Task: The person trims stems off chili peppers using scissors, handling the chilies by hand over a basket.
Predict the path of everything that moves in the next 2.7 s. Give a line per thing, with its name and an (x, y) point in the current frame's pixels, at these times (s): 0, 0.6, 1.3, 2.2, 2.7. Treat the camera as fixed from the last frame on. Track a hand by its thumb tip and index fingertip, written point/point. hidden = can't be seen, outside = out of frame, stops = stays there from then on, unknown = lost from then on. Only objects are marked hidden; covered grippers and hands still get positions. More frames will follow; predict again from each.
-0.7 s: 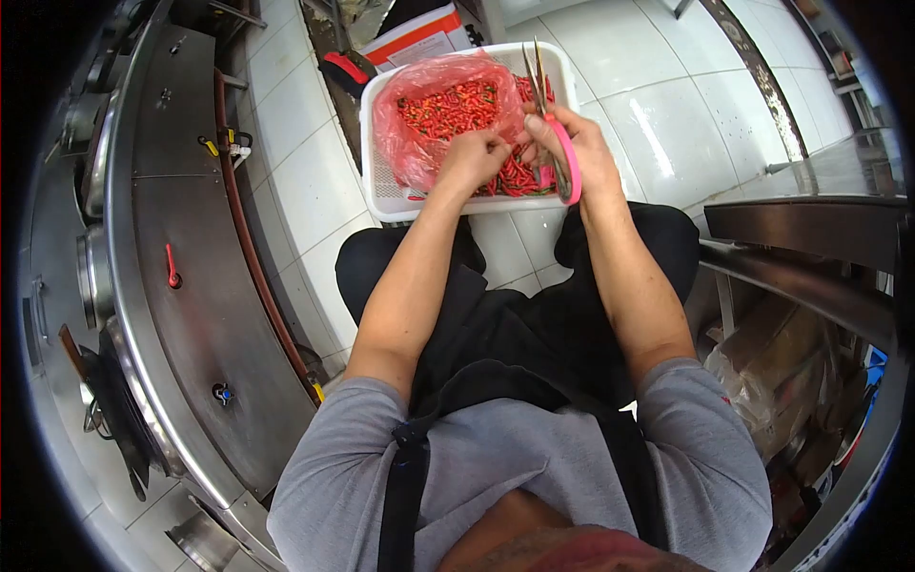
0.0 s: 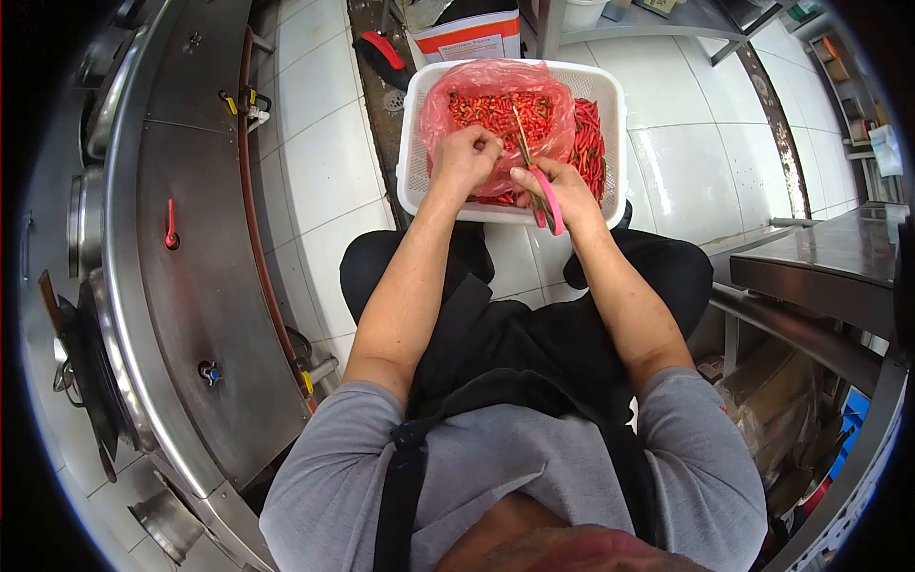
pink-handled scissors: (533, 172) (531, 173) (532, 175) (529, 176) (584, 146)
left hand: (496, 137)/(490, 139) (486, 142)/(480, 145) (499, 143)/(488, 144) (508, 152)/(500, 148) (494, 135)/(489, 136)
right hand: (511, 169)/(516, 171) (509, 176)/(519, 180) (512, 186)/(526, 185) (510, 184)/(526, 188) (561, 143)/(567, 147)

